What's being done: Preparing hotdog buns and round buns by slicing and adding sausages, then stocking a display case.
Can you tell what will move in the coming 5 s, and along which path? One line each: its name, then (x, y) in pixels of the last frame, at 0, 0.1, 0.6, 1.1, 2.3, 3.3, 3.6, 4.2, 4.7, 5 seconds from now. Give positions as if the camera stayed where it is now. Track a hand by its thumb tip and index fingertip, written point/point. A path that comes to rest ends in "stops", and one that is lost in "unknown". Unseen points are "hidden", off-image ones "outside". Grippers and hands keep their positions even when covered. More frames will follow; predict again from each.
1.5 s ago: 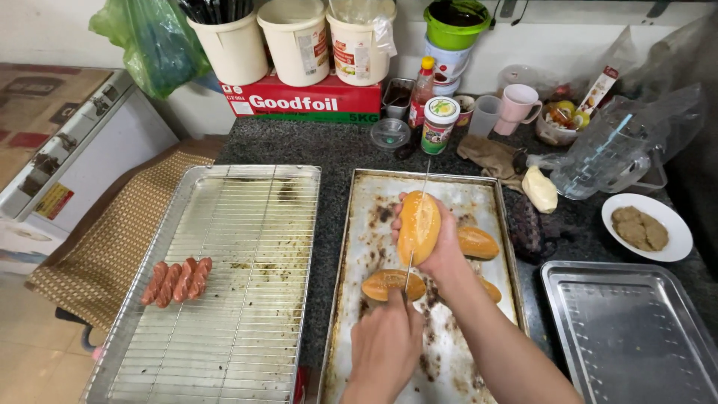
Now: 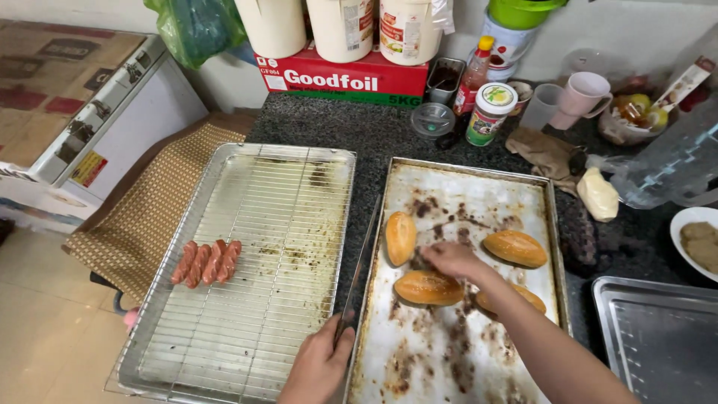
long serrated knife: (359, 267) (364, 274) (374, 275) (460, 235) (464, 239) (461, 241) (460, 244) (462, 252) (382, 300) (378, 282)
golden hotdog bun: (429, 288) (428, 290) (424, 305) (466, 253) (468, 259) (468, 255) (471, 256) (479, 244) (483, 236) (436, 249)
left hand: (349, 336)/(349, 320) (355, 336)/(357, 326) (364, 343)/(360, 330) (450, 310)/(434, 302) (457, 317)/(445, 320) (451, 326)/(442, 322) (451, 330)/(437, 330) (448, 338)/(434, 326) (363, 375)/(363, 359) (363, 358)/(363, 346)
right hand: (422, 245)/(430, 263) (417, 260)/(422, 270) (416, 280)/(415, 280) (484, 205)/(444, 207) (476, 212)/(441, 209) (476, 206)/(444, 202) (475, 207)/(443, 201) (475, 201)/(448, 194) (499, 208)/(474, 209) (441, 223)/(439, 221)

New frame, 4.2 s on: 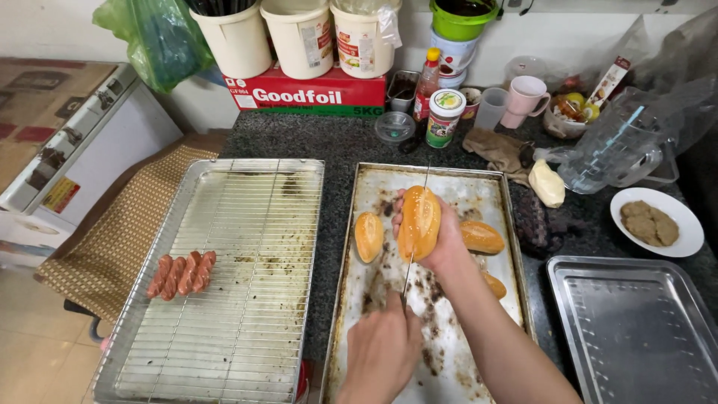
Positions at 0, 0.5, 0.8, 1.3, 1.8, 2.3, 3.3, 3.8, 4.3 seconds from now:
long serrated knife: (416, 238) (354, 294) (348, 277) (362, 273) (390, 269) (426, 222) (440, 215) (438, 229) (437, 224)
golden hotdog bun: (418, 223) (436, 223) (398, 241) stops
golden hotdog bun: (480, 237) (480, 237) (480, 237) (468, 242) (468, 251) (469, 210) (437, 236) stops
left hand: (408, 317)/(397, 309) (339, 366)/(339, 352) (336, 349)/(337, 339) (352, 340)/(351, 326) (377, 333)/(375, 325) (417, 292)/(417, 285) (433, 289)/(421, 294) (433, 303)/(418, 305) (433, 299)/(418, 292)
right hand: (429, 193)/(404, 189) (457, 200)/(436, 204) (408, 220)/(407, 220) (467, 212)/(473, 216) (458, 240)/(460, 242) (488, 191)/(452, 185) (452, 200)/(425, 202) stops

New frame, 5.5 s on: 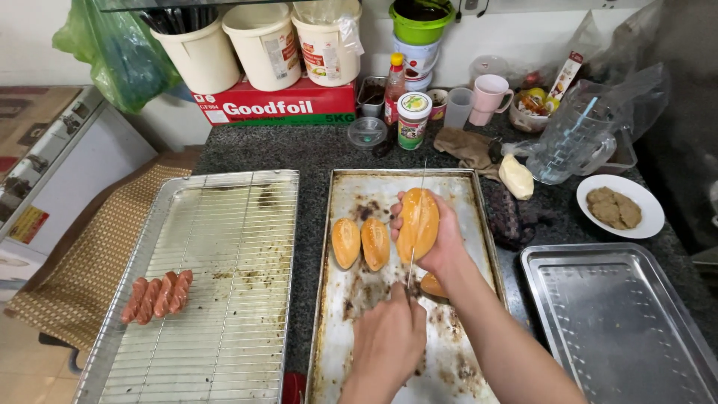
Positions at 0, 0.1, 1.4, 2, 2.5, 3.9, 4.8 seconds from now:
long serrated knife: (416, 233) (418, 234) (357, 268) (386, 259) (419, 231) (432, 224) (430, 251)
golden hotdog bun: (417, 224) (420, 222) (403, 243) stops
golden hotdog bun: (435, 286) (435, 286) (435, 286) (465, 299) (488, 238) (464, 241) (459, 234)
left hand: (412, 304)/(400, 298) (412, 311)/(405, 308) (340, 338)/(348, 329) (371, 322)/(375, 318) (408, 300)/(412, 302) (434, 293)/(420, 296) (431, 309)/(421, 311)
right hand: (429, 190)/(405, 193) (434, 186)/(410, 187) (432, 221)/(439, 219) (435, 299)/(440, 299) (471, 214)/(446, 210) (443, 209)/(415, 210) (447, 198)/(418, 202)

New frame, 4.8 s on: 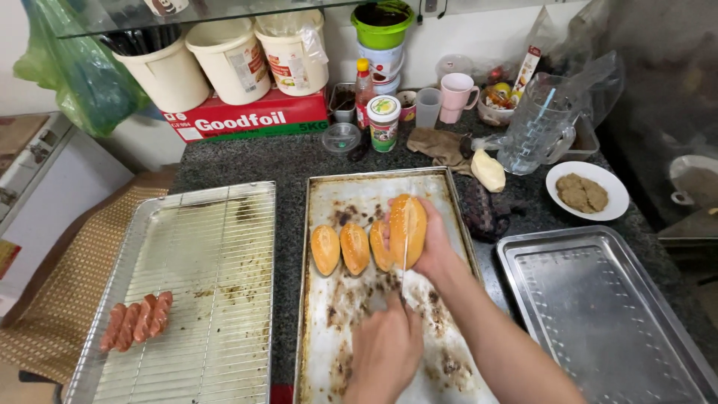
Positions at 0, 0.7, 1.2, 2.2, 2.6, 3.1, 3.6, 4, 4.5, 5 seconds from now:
long serrated knife: (405, 249) (403, 245) (395, 293) (295, 265) (287, 266) stops
golden hotdog bun: (406, 231) (405, 229) (421, 204) (371, 269) (339, 290) (251, 328) (262, 306) (280, 296) (327, 302) (403, 292)
scored red sausage: (160, 313) (160, 313) (160, 313) (160, 313) (160, 313) (160, 313) (160, 313) (162, 301) (327, 296) (401, 286)
left hand: (409, 306)/(400, 309) (404, 311)/(397, 315) (382, 359)/(381, 355) (292, 303)/(299, 308) (316, 291)/(303, 274) (236, 336)/(219, 311) (160, 320)/(144, 316) (166, 302)/(163, 321) (320, 312)/(324, 309) (405, 303)/(390, 295)
right hand: (419, 196)/(391, 202) (418, 194)/(390, 197) (434, 178)/(413, 177) (379, 255)/(368, 255) (341, 287)/(345, 267) (264, 316)/(259, 303) (260, 296)/(270, 288) (276, 290)/(295, 275) (340, 300)/(334, 276) (420, 293)/(413, 270)

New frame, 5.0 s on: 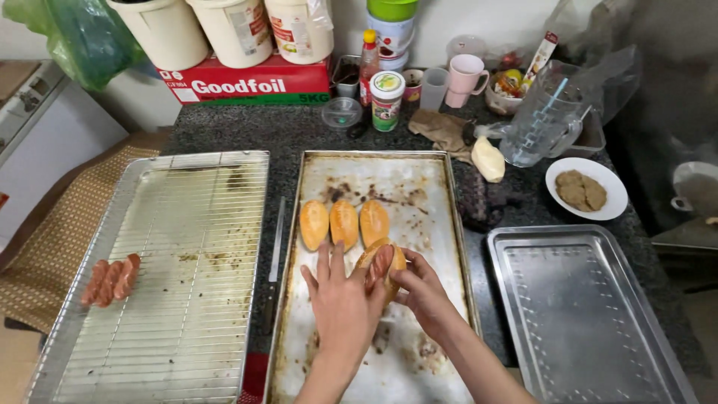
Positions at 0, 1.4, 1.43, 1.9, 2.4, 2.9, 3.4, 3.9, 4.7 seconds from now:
golden hotdog bun: (374, 223) (374, 223) (374, 223) (373, 221) (380, 213) (326, 242) (250, 270) (219, 266) (246, 265)
golden hotdog bun: (380, 272) (441, 273) stops
scored red sausage: (379, 266) (445, 270) stops
scored red sausage: (126, 276) (126, 276) (126, 276) (126, 276) (126, 276) (126, 276) (126, 276) (122, 261) (234, 262)
left hand: (380, 282)/(366, 273) (407, 267)/(399, 265) (402, 266)/(395, 264) (318, 251)/(317, 249) (326, 238)/(322, 233) (323, 244)/(308, 228) (244, 282)/(232, 257) (116, 276)/(104, 270) (222, 270)/(227, 275)
right hand: (397, 274)/(393, 251) (449, 244)/(453, 244) (448, 238)/(452, 239) (369, 211)/(384, 204) (380, 203)/(390, 198) (332, 245)/(336, 221) (260, 267)/(271, 245) (225, 259)/(244, 247) (259, 262)/(267, 247)

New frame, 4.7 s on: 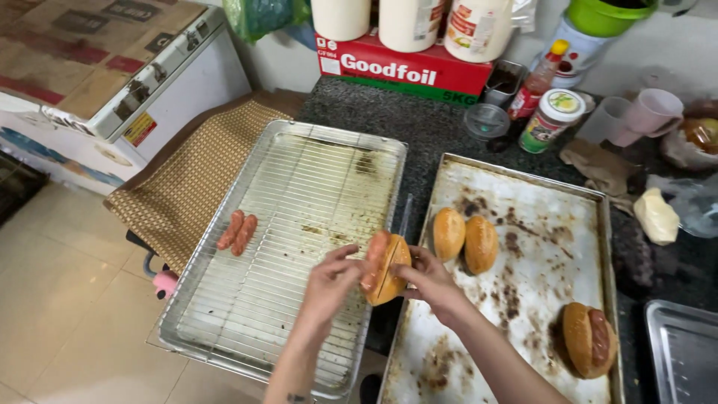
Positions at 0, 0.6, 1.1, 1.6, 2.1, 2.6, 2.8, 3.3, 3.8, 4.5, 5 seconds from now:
golden hotdog bun: (480, 244) (480, 244) (480, 244) (480, 244) (480, 244) (471, 243) (471, 242) (415, 221) (378, 255) (437, 291) (478, 296)
golden hotdog bun: (387, 269) (489, 305) (547, 314) (552, 326) (542, 328) stops
scored red sausage: (374, 261) (484, 294) (532, 302) (544, 316) (543, 328) stops
scored red sausage: (243, 235) (243, 235) (243, 235) (243, 235) (243, 235) (243, 235) (243, 235) (238, 223) (289, 228) (435, 282) (469, 283)
left hand: (367, 268)/(369, 274) (486, 314)/(472, 300) (510, 308)/(511, 302) (541, 316)/(517, 307) (493, 312)/(479, 300) (345, 271)/(340, 266) (300, 263)/(298, 260) (236, 238)/(226, 238) (291, 238)/(289, 249) (435, 307)/(424, 295) (477, 311)/(459, 296)
right hand: (399, 270)/(399, 253) (494, 312)/(485, 282) (546, 311)/(538, 284) (555, 323)/(554, 307) (540, 285)/(540, 281) (476, 235)/(486, 232) (470, 236)/(483, 233) (426, 222)/(437, 215) (383, 253)/(394, 244) (447, 297)/(441, 269) (481, 301)/(478, 272)

